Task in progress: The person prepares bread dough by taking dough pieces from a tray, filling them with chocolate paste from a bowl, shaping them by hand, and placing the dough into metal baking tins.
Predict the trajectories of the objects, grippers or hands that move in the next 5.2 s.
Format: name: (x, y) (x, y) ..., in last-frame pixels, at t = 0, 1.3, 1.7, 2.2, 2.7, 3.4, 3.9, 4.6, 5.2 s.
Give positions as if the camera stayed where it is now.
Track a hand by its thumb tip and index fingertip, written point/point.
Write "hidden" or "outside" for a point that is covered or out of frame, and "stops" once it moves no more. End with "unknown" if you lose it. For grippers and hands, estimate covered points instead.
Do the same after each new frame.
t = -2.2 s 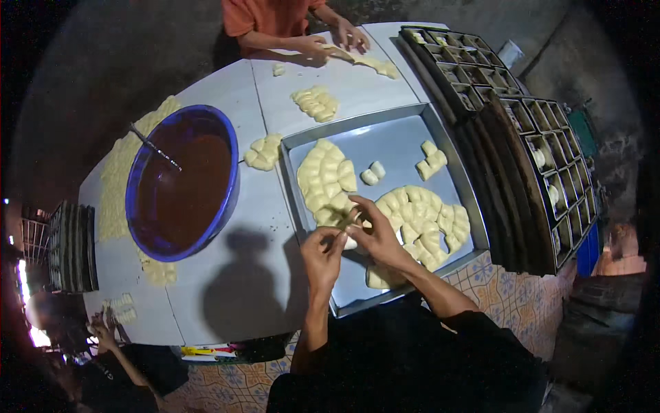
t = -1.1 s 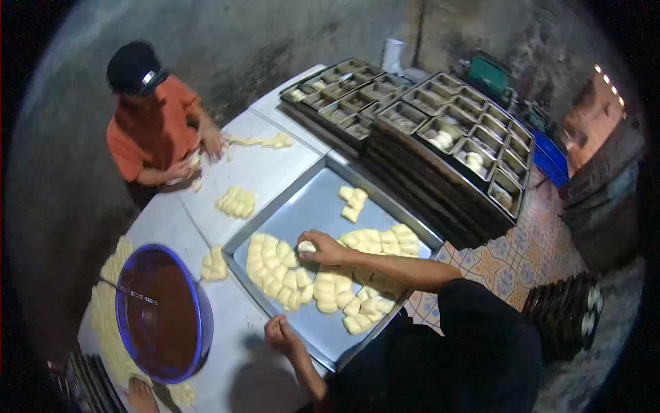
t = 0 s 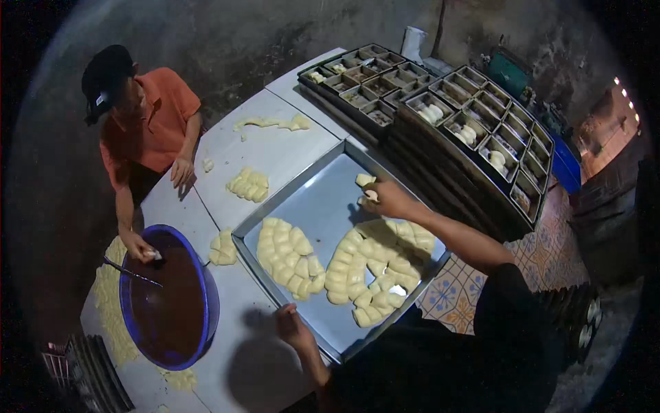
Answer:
pale dough piece: (368, 196) (170, 312) (258, 290) (305, 305) (329, 310) (315, 241) stops
pale dough piece: (368, 193) (368, 193) (368, 193) (368, 193) (368, 193) (353, 215) (305, 315) (201, 309) (266, 309)
left hand: (291, 311)/(293, 308) (165, 289)/(177, 294) (209, 292)/(239, 278) (303, 308)/(301, 300) (316, 305)/(290, 292) (298, 306)/(295, 300) (311, 309)/(308, 304) (175, 280)/(188, 293) (283, 305)/(271, 293)
right hand: (366, 198)/(366, 189) (298, 309)/(275, 276) (283, 286)/(273, 282) (308, 299)/(300, 291) (318, 294)/(309, 292) (353, 217)/(354, 205) (303, 298)/(291, 293) (285, 297)/(275, 270) (293, 302)/(281, 291)

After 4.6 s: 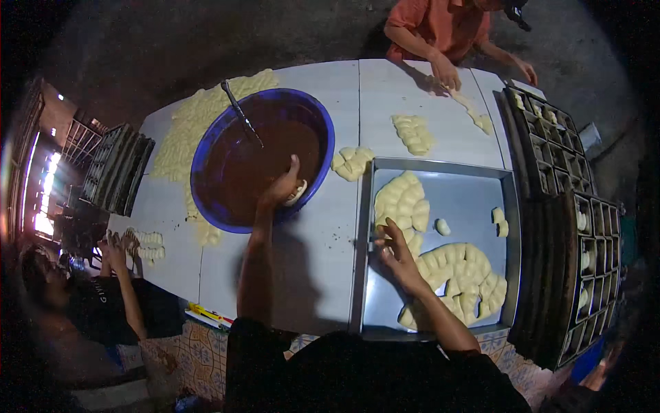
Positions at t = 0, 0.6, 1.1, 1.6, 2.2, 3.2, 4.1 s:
pale dough piece: (297, 192) (377, 249) (412, 286) (456, 217) (452, 224) stops
pale dough piece: (502, 229) (502, 229) (502, 229) (502, 229) (468, 218) (298, 165) (396, 265)
left hand: (294, 149)/(290, 168) (377, 252)/(373, 233) (401, 272)/(390, 247) (386, 255)/(387, 244) (381, 260)/(383, 253) (285, 146)/(299, 153) (388, 266)/(387, 247)
right hand: (381, 246)/(389, 216) (386, 257)/(386, 240) (407, 269)/(406, 261) (452, 217)/(448, 207) (471, 228)/(477, 214) (398, 279)/(398, 223) (401, 268)/(402, 251)

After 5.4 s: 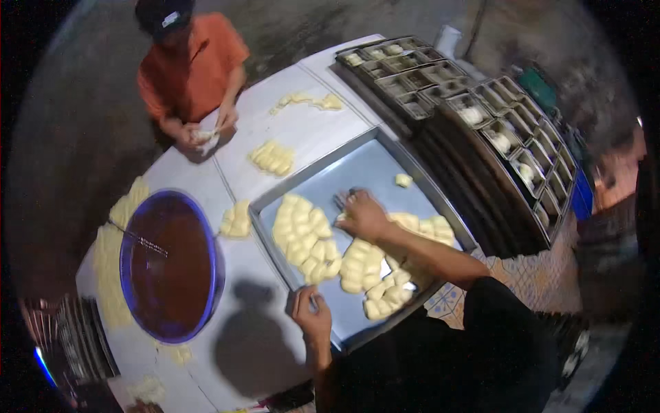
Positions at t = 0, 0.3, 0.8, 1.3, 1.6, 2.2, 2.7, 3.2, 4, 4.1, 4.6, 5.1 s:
pale dough piece: (341, 218) (373, 218) (505, 129) stops
pale dough piece: hidden (379, 209) (510, 129) (509, 123) stops
pale dough piece: (403, 180) (403, 180) (403, 180) (397, 184) (394, 187) (332, 291) (311, 283) (294, 276) (354, 293) (345, 277) (347, 203) (347, 203)
pale dough piece: hidden hidden hidden hidden hidden hidden hidden hidden hidden hidden (389, 251) (373, 274)
left hand: (314, 291)/(313, 286) (309, 290)/(309, 287) (308, 288)/(308, 284) (309, 291)/(308, 289) (320, 294)/(317, 288) (313, 287)/(319, 275) (184, 256)/(194, 267) (275, 280)/(280, 268) (348, 287)/(318, 265) (339, 288)/(306, 266) (294, 305)/(300, 303) (359, 301)/(339, 276)
right hand: (340, 222)/(339, 195) (374, 216)/(368, 203) (501, 124)/(513, 101) (405, 185)/(390, 170) (395, 194)/(390, 186) (321, 300)/(307, 288) (310, 293)/(293, 255) (306, 273)/(303, 269) (346, 285)/(332, 283) (346, 275)/(332, 264) (395, 256)/(384, 253) (377, 273)/(371, 265)

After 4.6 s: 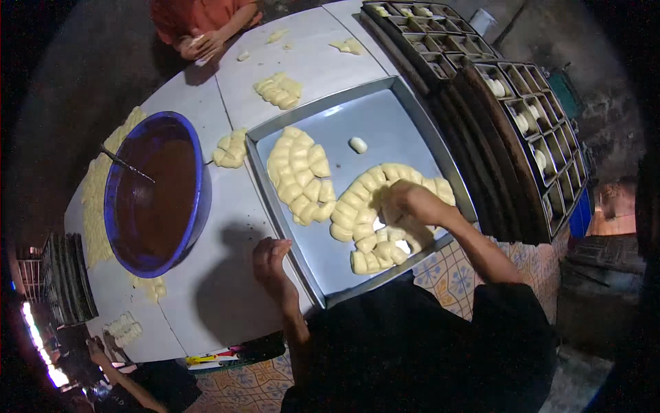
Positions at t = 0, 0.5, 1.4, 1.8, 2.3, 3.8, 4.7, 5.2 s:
pale dough piece: (390, 203) (376, 223) (314, 249) (166, 197) (279, 212) (362, 140) stops
pale dough piece: hidden hidden hidden hidden hidden hidden (313, 246) (172, 195)
left hand: (280, 245)/(287, 243) (352, 248)/(334, 217) (286, 253)/(302, 230) (163, 177)/(187, 186) (231, 217)/(265, 201) (295, 232)/(288, 222) (309, 241)/(311, 235) (165, 178)/(178, 181)
right hand: (395, 210)/(384, 205) (378, 219)/(373, 208) (303, 273)/(278, 240) (298, 225)/(285, 187) (296, 199)/(287, 202) (376, 147)/(370, 132) (312, 236)/(300, 218) (305, 230)/(291, 182)

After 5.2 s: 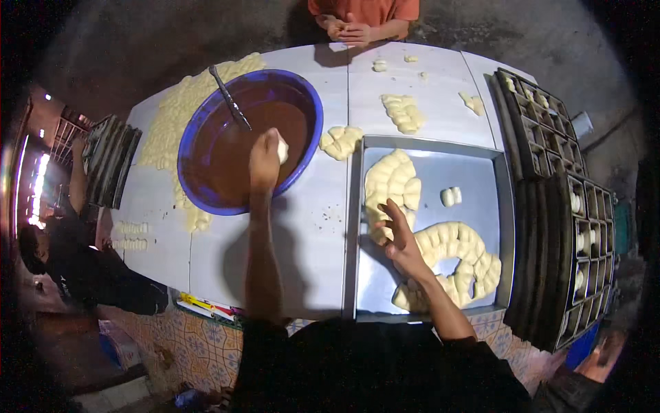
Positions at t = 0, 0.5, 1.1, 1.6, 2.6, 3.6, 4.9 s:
pale dough piece: (280, 151) (371, 218) (411, 265) (463, 199) stops
pale dough piece: hidden hidden hidden hidden (463, 280) (314, 159) (410, 265)
left hand: (280, 132)/(286, 141) (327, 195)/(366, 199) (402, 251)/(401, 248) (394, 241)/(386, 217) (388, 260)/(391, 255) (303, 157)/(313, 148) (408, 258)/(396, 233)
right hand: (390, 246)/(391, 199) (386, 222)/(377, 218) (409, 260)/(406, 247) (456, 210)/(454, 196) (466, 288)/(469, 276) (397, 263)/(395, 203) (415, 262)/(415, 243)

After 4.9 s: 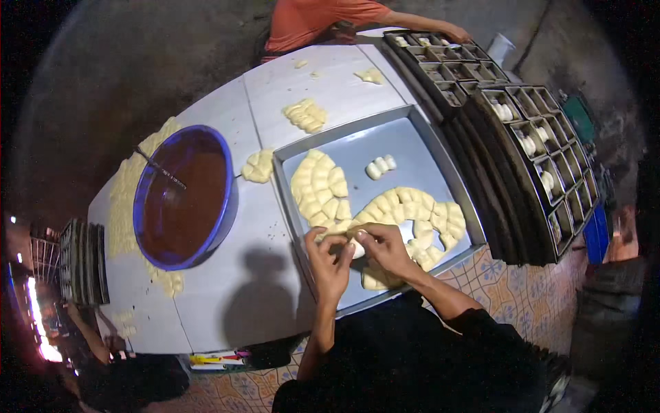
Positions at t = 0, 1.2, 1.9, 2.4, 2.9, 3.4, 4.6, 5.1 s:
pale dough piece: (373, 170) (378, 188) (556, 171) (557, 173) stops
pale dough piece: (382, 165) (385, 187) (559, 171) (560, 173) stops
pale dough piece: (390, 162) (392, 186) hidden hidden hidden hidden hidden hidden
pale dough piece: (356, 248) (409, 167) stops
pale dough piece: hidden hidden hidden hidden hidden (426, 225) (224, 200) (314, 230)
left hand: (350, 242)/(328, 225) (315, 247)/(313, 238) (312, 245)/(312, 235) (319, 247)/(318, 238) (330, 254)/(330, 243) (349, 268)/(348, 255) (196, 180)/(224, 195) (307, 236)/(308, 223)
right hand: (357, 243)/(351, 226) (383, 190)/(383, 184) (552, 169)/(555, 154) (548, 165)/(546, 165) (476, 217)/(474, 202) (414, 230)/(421, 219) (326, 244)/(319, 209) (329, 238)/(324, 223)

